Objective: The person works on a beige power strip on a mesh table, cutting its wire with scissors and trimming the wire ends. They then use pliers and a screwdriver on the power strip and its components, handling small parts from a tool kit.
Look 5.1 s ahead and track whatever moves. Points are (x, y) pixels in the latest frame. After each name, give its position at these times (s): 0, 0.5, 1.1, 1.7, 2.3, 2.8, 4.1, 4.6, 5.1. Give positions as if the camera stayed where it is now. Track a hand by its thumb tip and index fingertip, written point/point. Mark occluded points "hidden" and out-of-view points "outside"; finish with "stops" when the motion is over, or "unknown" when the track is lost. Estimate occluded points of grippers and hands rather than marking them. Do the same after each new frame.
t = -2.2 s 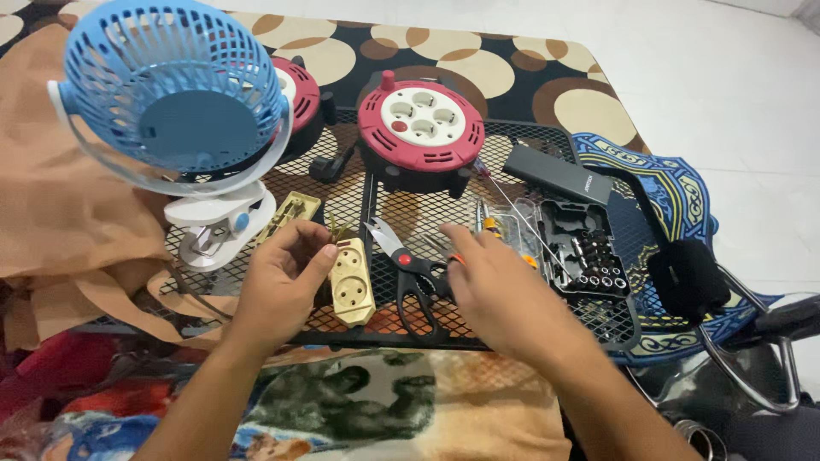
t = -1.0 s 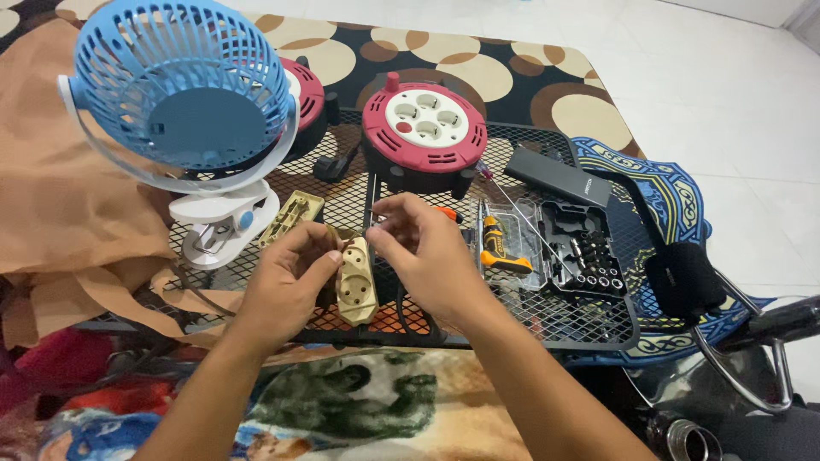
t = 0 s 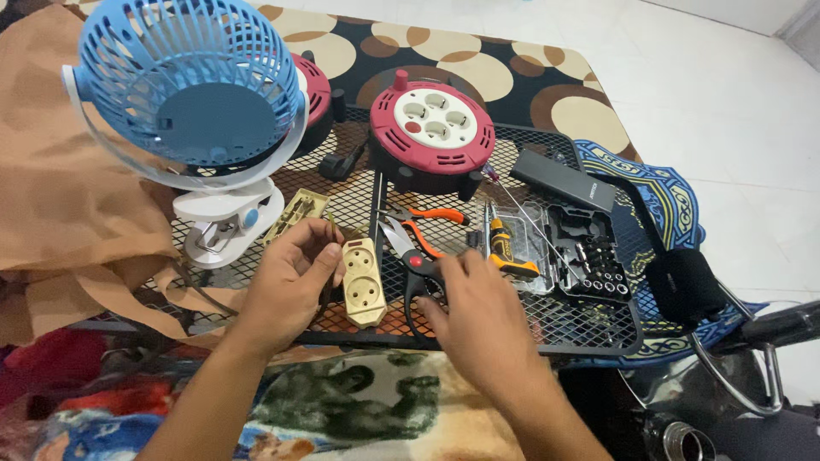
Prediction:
black-handled scissors: (419, 269) (422, 271) (422, 271) (491, 328) (527, 332) (517, 317) (527, 308) (461, 278) (450, 255)
brown electrical cable: (329, 284) (329, 288) (329, 289) (237, 282) (319, 245) (320, 252) (411, 241) (313, 258) (304, 259)
left hand: (339, 245)/(343, 245) (343, 244)/(346, 249) (341, 242)/(341, 249) (422, 232)/(416, 229) (480, 221)/(479, 225) (477, 237)/(479, 241) (461, 223)/(466, 225) (303, 193)/(322, 204) (273, 207)/(297, 219)
right hand: (420, 294)/(440, 265) (419, 290)/(440, 257) (427, 296)/(445, 262) (487, 327)/(480, 284) (526, 338)/(500, 337) (511, 318)/(487, 312) (505, 309)/(502, 287) (457, 312)/(473, 269) (448, 285)/(473, 249)

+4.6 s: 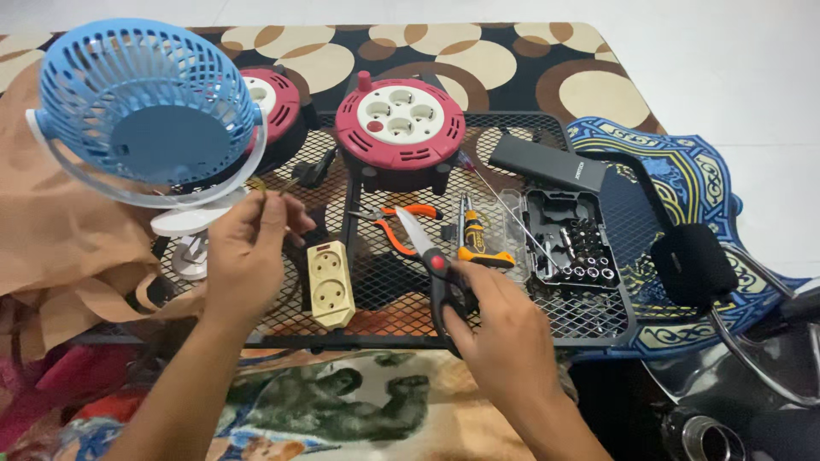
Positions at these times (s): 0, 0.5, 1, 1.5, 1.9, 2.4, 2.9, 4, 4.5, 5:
black-handled scissors: (441, 271) (430, 250) (431, 247) (429, 245) (428, 250) (431, 258) stops
brown electrical cable: (297, 262) (292, 264) (282, 262) (286, 262) (295, 240) (297, 239) (292, 256) (268, 263) (260, 266) (247, 274)
colorful patterned blanket: (352, 405) (352, 405) (352, 405) (352, 405) (352, 405) (352, 405) (352, 405) (352, 405) (352, 405) (385, 402)
left hand: (280, 199)/(303, 209) (256, 216)/(283, 226) (239, 213)/(268, 227) (242, 213)/(272, 228) (282, 177)/(305, 193) (309, 186)/(329, 201) (301, 178)/(322, 193) (271, 185)/(297, 201) (260, 182)/(292, 197) (248, 182)/(282, 193)
right hand: (447, 307)/(459, 261) (438, 280)/(461, 240) (435, 276)/(460, 242) (439, 274)/(454, 242) (439, 282)/(450, 250) (356, 394)/(365, 371) (417, 435)/(426, 423) (460, 417)/(473, 416) (591, 414)/(600, 428) (612, 353)/(604, 372)

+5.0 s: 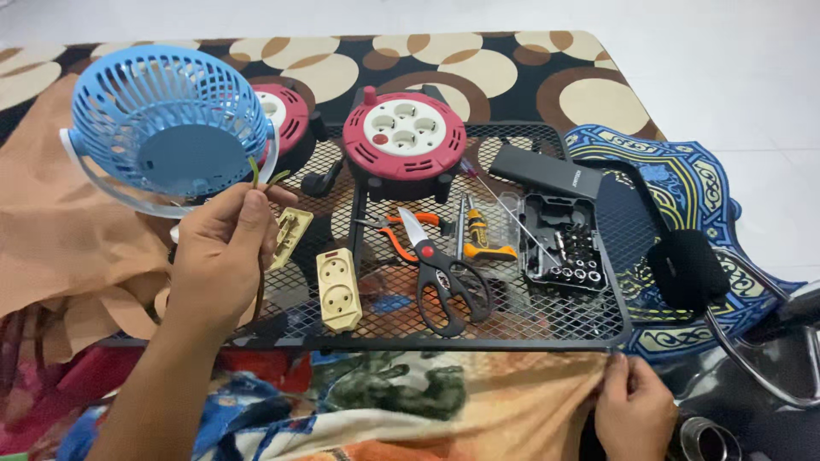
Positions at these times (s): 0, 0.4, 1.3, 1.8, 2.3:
brown electrical cable: (260, 279) (258, 258) (260, 257) (270, 213) (309, 230)
colorful patterned blanket: (391, 403) (391, 403) (375, 402) (342, 406) (342, 406)
left hand: (262, 193)/(293, 202) (267, 196)/(294, 191) (268, 197)/(299, 200) (274, 183)/(311, 188) (328, 224)/(347, 214)
right hand: (614, 356)/(606, 375) (598, 344)/(596, 356) (431, 423)/(444, 375) (377, 368)/(390, 364) (377, 296)/(384, 270)

